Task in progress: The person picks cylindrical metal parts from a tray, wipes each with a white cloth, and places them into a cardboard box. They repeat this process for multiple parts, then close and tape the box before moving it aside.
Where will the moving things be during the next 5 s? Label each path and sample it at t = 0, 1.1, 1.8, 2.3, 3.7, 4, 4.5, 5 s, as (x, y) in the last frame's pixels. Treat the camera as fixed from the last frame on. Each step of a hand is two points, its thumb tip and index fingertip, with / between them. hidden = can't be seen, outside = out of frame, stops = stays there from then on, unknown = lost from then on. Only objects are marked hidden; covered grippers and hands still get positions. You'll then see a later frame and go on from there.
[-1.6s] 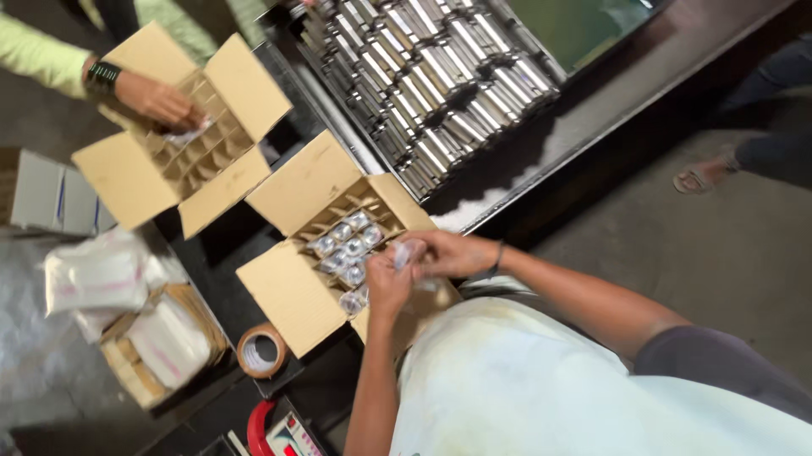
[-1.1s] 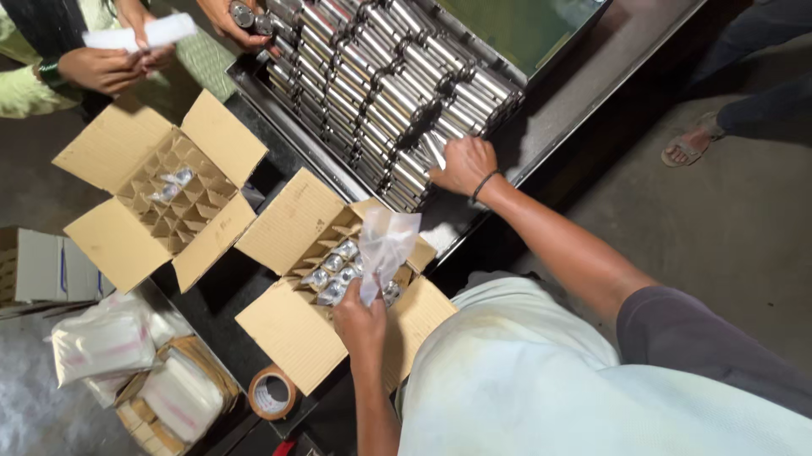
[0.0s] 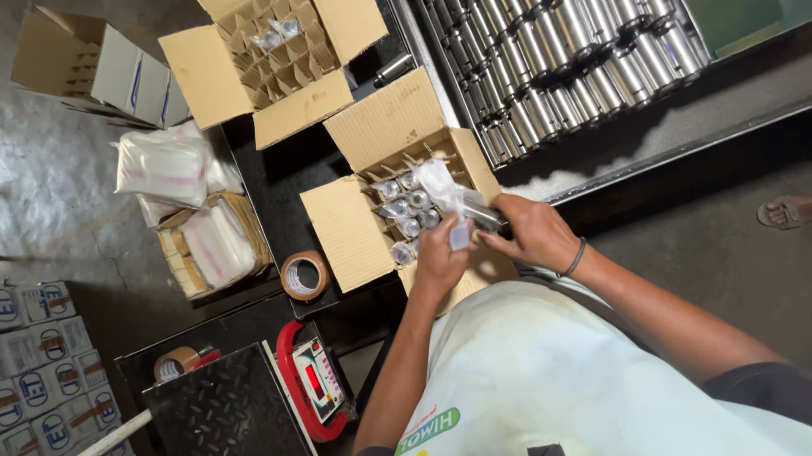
steel cylinder: hidden hidden hidden (529, 114) (484, 204) (498, 221) (493, 215) (457, 233)
clear plastic bag: hidden (423, 259) (462, 230) (429, 212) (473, 194) (490, 211) (483, 201) (457, 233)
left hand: (470, 236)/(476, 227) (401, 238)/(404, 225) (453, 219)/(441, 235) (422, 223)/(419, 242) (464, 241)/(475, 227) (477, 215)/(479, 212) (468, 220)/(474, 205) (453, 265)/(462, 246)
right hand: (486, 224)/(492, 214) (424, 224)/(438, 218) (485, 221)/(488, 208) (521, 144)/(547, 119) (498, 193)/(490, 190) (512, 210)/(504, 208) (507, 205)/(498, 195) (470, 250)/(472, 242)

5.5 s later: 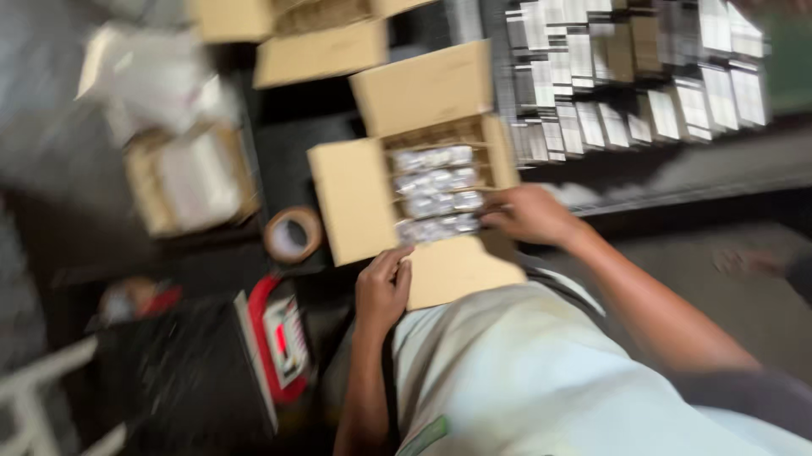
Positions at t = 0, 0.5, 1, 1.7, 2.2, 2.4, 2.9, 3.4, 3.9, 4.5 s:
steel cylinder: (482, 218) (514, 215) hidden hidden hidden hidden hidden (489, 217) stops
clear plastic bag: (482, 218) (514, 215) hidden hidden hidden hidden hidden (489, 217) stops
bundle of pink-striped plastic bags: (197, 180) (197, 180) (197, 180) (192, 174) (395, 270) (431, 276) (489, 274) (479, 272) (498, 265) (502, 266)
left hand: (405, 264)/(407, 251) (276, 230)/(276, 225) (224, 196)/(221, 194) (211, 187)/(201, 180) (362, 268)/(372, 258) (375, 279)/(405, 246) (433, 291)/(431, 242) (441, 271)/(433, 242) (443, 283)/(457, 252) (450, 275)/(455, 245)
right hand: (485, 229)/(484, 219) (509, 225)/(519, 206) (525, 221)/(544, 216) (514, 219)/(526, 213) (428, 265)/(409, 222) (461, 272)/(440, 241) (522, 265)/(487, 217) (507, 267)/(495, 242) (524, 259)/(505, 238) (533, 262)/(513, 243)

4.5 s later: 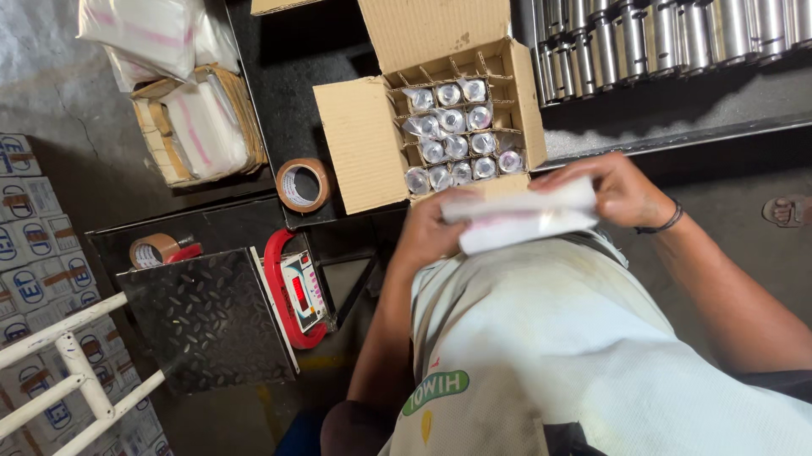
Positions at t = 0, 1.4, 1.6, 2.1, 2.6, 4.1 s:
bundle of pink-striped plastic bags: (523, 214) (486, 220) (453, 122) (439, 187) (473, 157) (442, 191)
clear plastic bag: hidden hidden hidden (503, 128) (515, 164) hidden
left hand: (466, 225)/(472, 193) (502, 224)/(523, 208) (420, 70)/(425, 55) (434, 156)/(439, 145) (495, 154)/(488, 137) (450, 166)/(449, 151)
right hand: (559, 209)/(536, 189) (469, 206)/(458, 193) (463, 126)/(459, 118) (517, 112)/(515, 124) (539, 164)/(536, 117) (486, 149)/(490, 133)

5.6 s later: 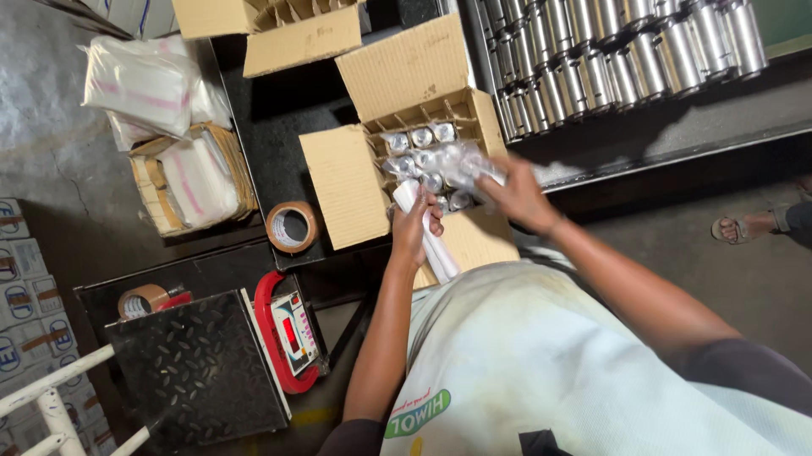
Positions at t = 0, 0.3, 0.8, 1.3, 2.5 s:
bundle of pink-striped plastic bags: (426, 232) (431, 240) (425, 210) (429, 180) (429, 218)
steel cylinder: (480, 168) (465, 152) (473, 154) stops
clear plastic bag: (457, 166) (463, 152) (473, 154) stops
clear plastic bag: hidden hidden (473, 193) (458, 164) (465, 128)
steel cylinder: hidden hidden hidden (584, 83) (465, 128)
left hand: (428, 187)/(435, 197) (433, 210)/(439, 204) (448, 186)/(447, 186) (449, 178)/(439, 186) (422, 198)/(423, 184)
right hand: (475, 182)/(473, 170) (473, 155)/(472, 135) (480, 184)/(486, 176) (568, 111)/(595, 104) (453, 178)/(455, 166)

